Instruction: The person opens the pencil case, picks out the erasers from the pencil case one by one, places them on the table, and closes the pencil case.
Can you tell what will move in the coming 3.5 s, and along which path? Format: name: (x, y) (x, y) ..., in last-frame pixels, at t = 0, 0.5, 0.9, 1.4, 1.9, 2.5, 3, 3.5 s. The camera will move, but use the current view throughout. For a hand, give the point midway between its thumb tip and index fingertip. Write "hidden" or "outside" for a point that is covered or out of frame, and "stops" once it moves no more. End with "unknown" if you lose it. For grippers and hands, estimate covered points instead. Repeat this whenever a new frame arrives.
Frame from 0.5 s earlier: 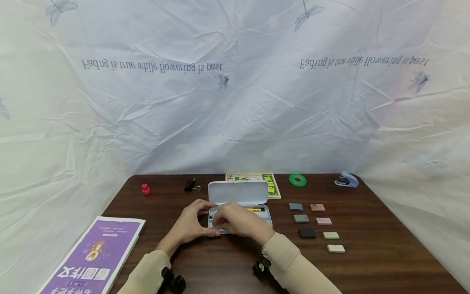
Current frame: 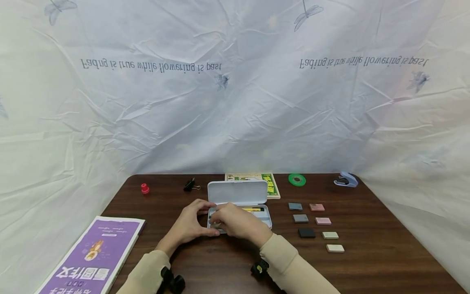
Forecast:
small white eraser: hidden hidden hidden (232, 203) (292, 212) (312, 245) stops
left hand: (219, 221) (219, 220) (219, 220) (219, 221) (219, 221) (219, 221) (219, 221) (213, 211)
right hand: (213, 229) (217, 230) (217, 228) (236, 207) (295, 217) (316, 251) (302, 232) (268, 192)

